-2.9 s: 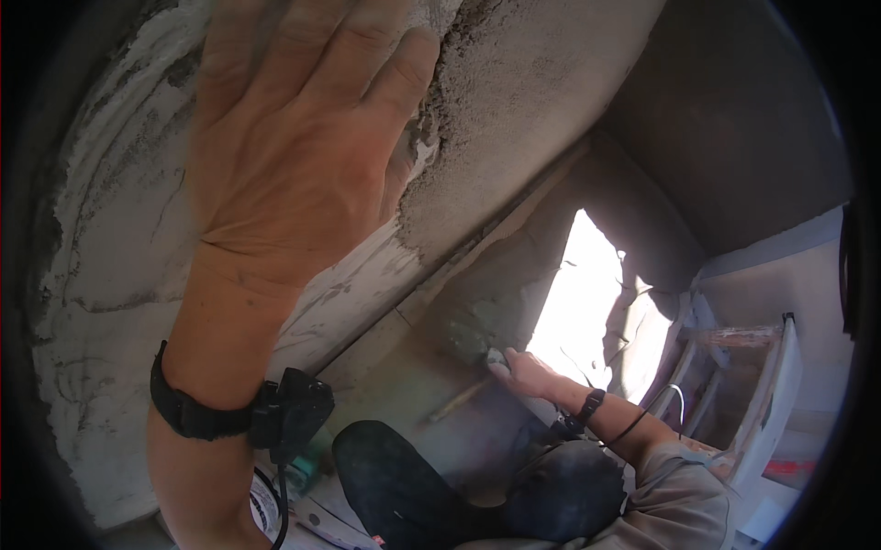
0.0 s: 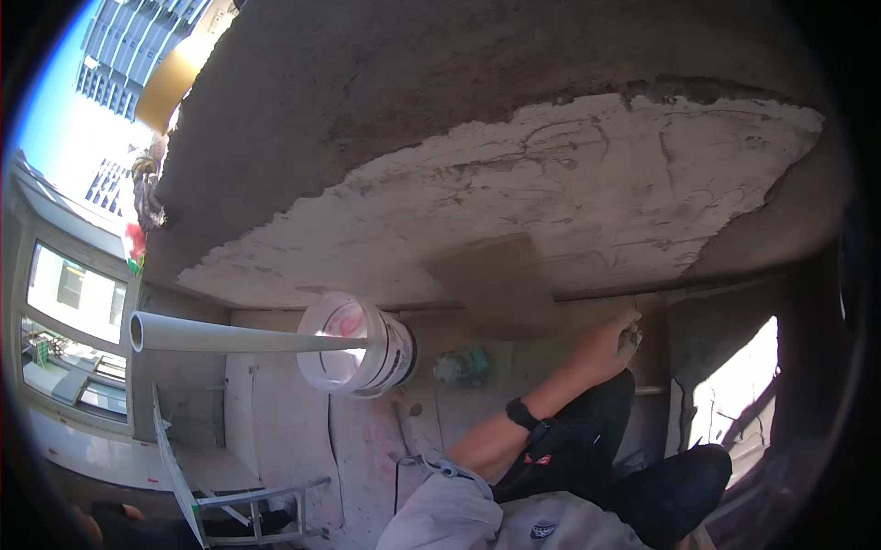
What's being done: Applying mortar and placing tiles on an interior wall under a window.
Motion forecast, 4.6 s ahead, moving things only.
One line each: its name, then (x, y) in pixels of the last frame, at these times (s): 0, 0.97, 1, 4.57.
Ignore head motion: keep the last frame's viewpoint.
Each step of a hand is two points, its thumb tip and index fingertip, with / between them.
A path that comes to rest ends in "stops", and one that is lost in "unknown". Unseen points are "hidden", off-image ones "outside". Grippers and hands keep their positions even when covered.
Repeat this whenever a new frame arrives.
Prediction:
long white PVC pipe: (241, 338) (318, 274) (318, 275) hidden
left hand: (635, 338)/(636, 310) (394, 369)/(387, 357) (381, 366)/(376, 354) (738, 173)/(732, 138)
right hand: (681, 480)/(665, 488) (657, 397)/(655, 407) (657, 397)/(656, 406) (666, 520)/(646, 527)

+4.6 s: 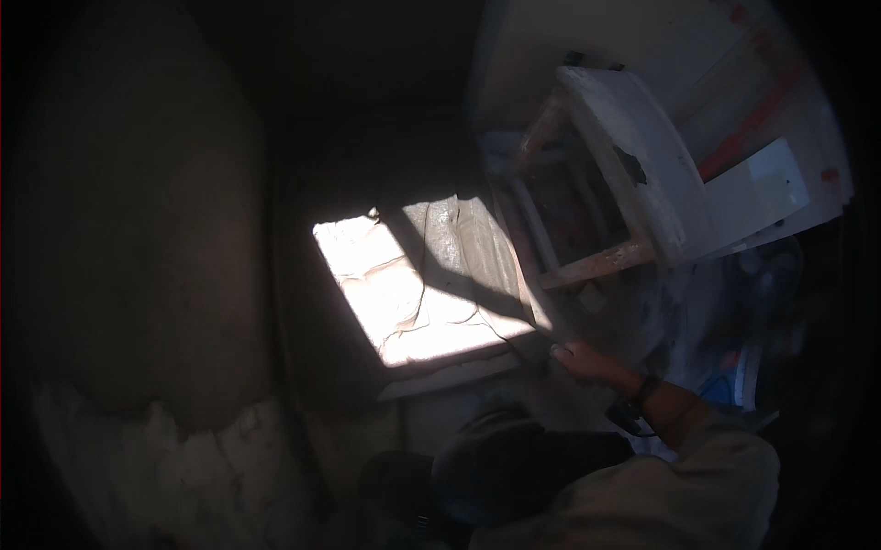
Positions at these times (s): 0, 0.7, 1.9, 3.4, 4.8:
steel mortar trowel: (537, 346) (532, 357) (443, 409) (463, 220) (342, 190)
left hand: (153, 527)/(134, 536) (149, 519)/(120, 517) (156, 529)/(130, 528) (159, 521)/(142, 531) (174, 539)/outside
right hand: (554, 346)/(563, 362) (554, 358)/(558, 364) (477, 409)/(478, 396) (477, 222)/(484, 244) (334, 200)/(343, 199)

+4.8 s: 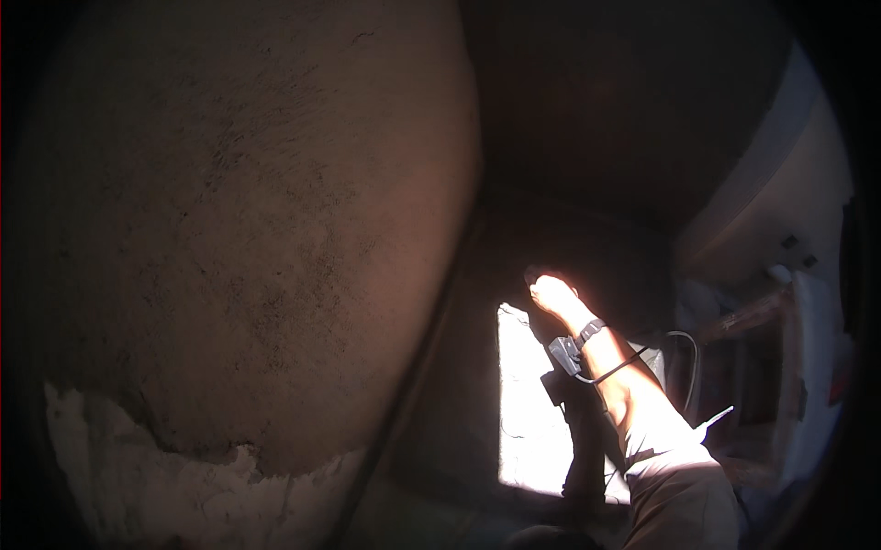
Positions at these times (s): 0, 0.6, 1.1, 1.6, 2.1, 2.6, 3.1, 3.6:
steel mortar trowel: (540, 276) (503, 294) (453, 469) (557, 458) (632, 512) hidden hidden hidden
left hand: (177, 536)/(146, 539) (170, 533)/(142, 531) (158, 524)/(130, 523) (171, 524)/(143, 507) outside outside outside outside
right hand: (527, 283)/(535, 285) (513, 289)/(516, 300) (482, 476)/(488, 471) (567, 479)/(561, 471) (646, 542)/(651, 536) unknown

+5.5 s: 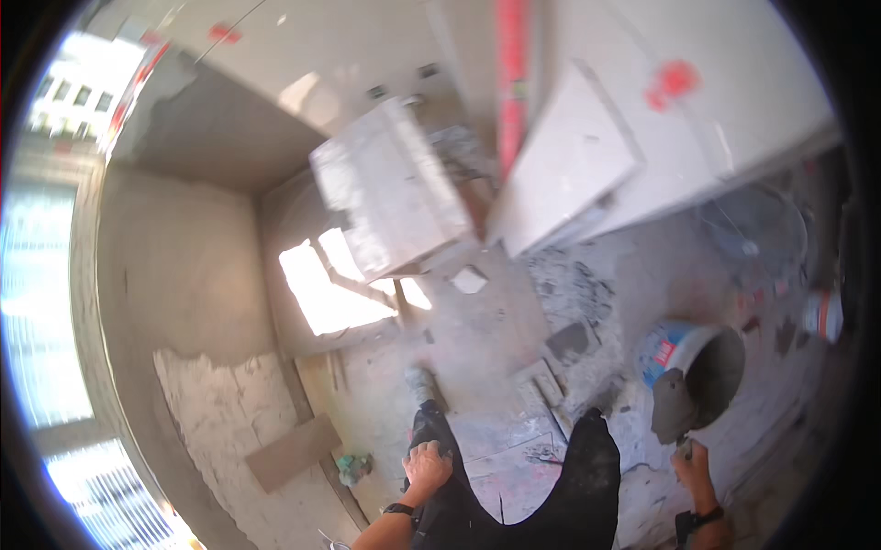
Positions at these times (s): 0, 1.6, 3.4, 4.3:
steel mortar trowel: (673, 408) (712, 380) (506, 388) (289, 230)
left hand: (448, 452)/(436, 446) (468, 452)/(449, 453) (370, 433)/(371, 431) (196, 389)/(181, 388)
right hand: (672, 450)/(675, 450) (715, 406)/(714, 406) (520, 428)/(530, 421) (302, 231)/(301, 228)

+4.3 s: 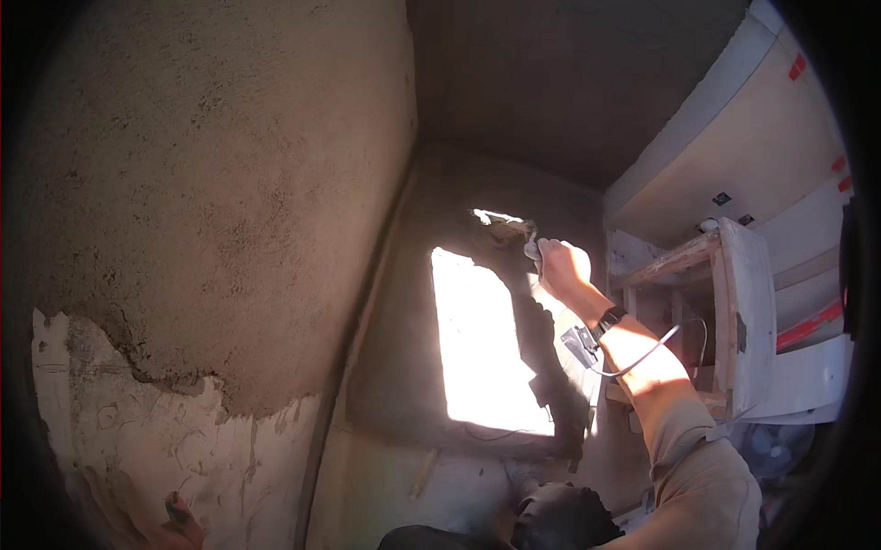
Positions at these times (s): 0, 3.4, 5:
steel mortar trowel: (515, 234) (484, 191) (566, 250)
right hand: (542, 255)/(544, 249) (483, 197)/(485, 194) (572, 238)/(566, 252)

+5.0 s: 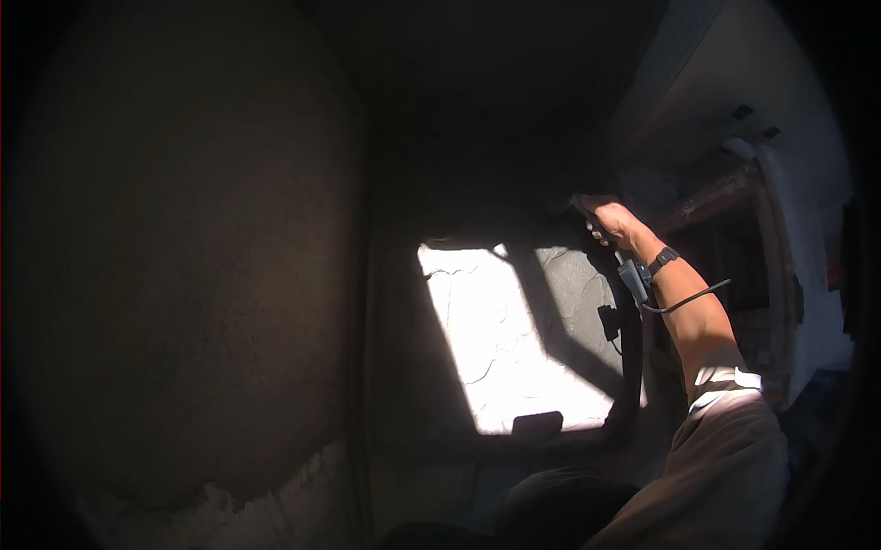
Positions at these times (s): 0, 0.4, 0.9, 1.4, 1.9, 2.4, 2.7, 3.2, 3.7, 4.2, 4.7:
steel mortar trowel: (574, 208) (475, 324) (470, 204) (462, 431) (556, 350) (592, 335) (598, 288) (527, 385) (448, 399) (571, 428) (623, 419)
right hand: (578, 192)/(576, 210) (492, 313)/(495, 321) (463, 205)/(479, 227) (501, 406)/(512, 396) (564, 358)/(563, 358) (623, 337)/(626, 358) (622, 302)/(629, 309) (556, 365)/(578, 363) (480, 416)/(488, 424) (603, 427)/(619, 411) (654, 423)/(666, 417)

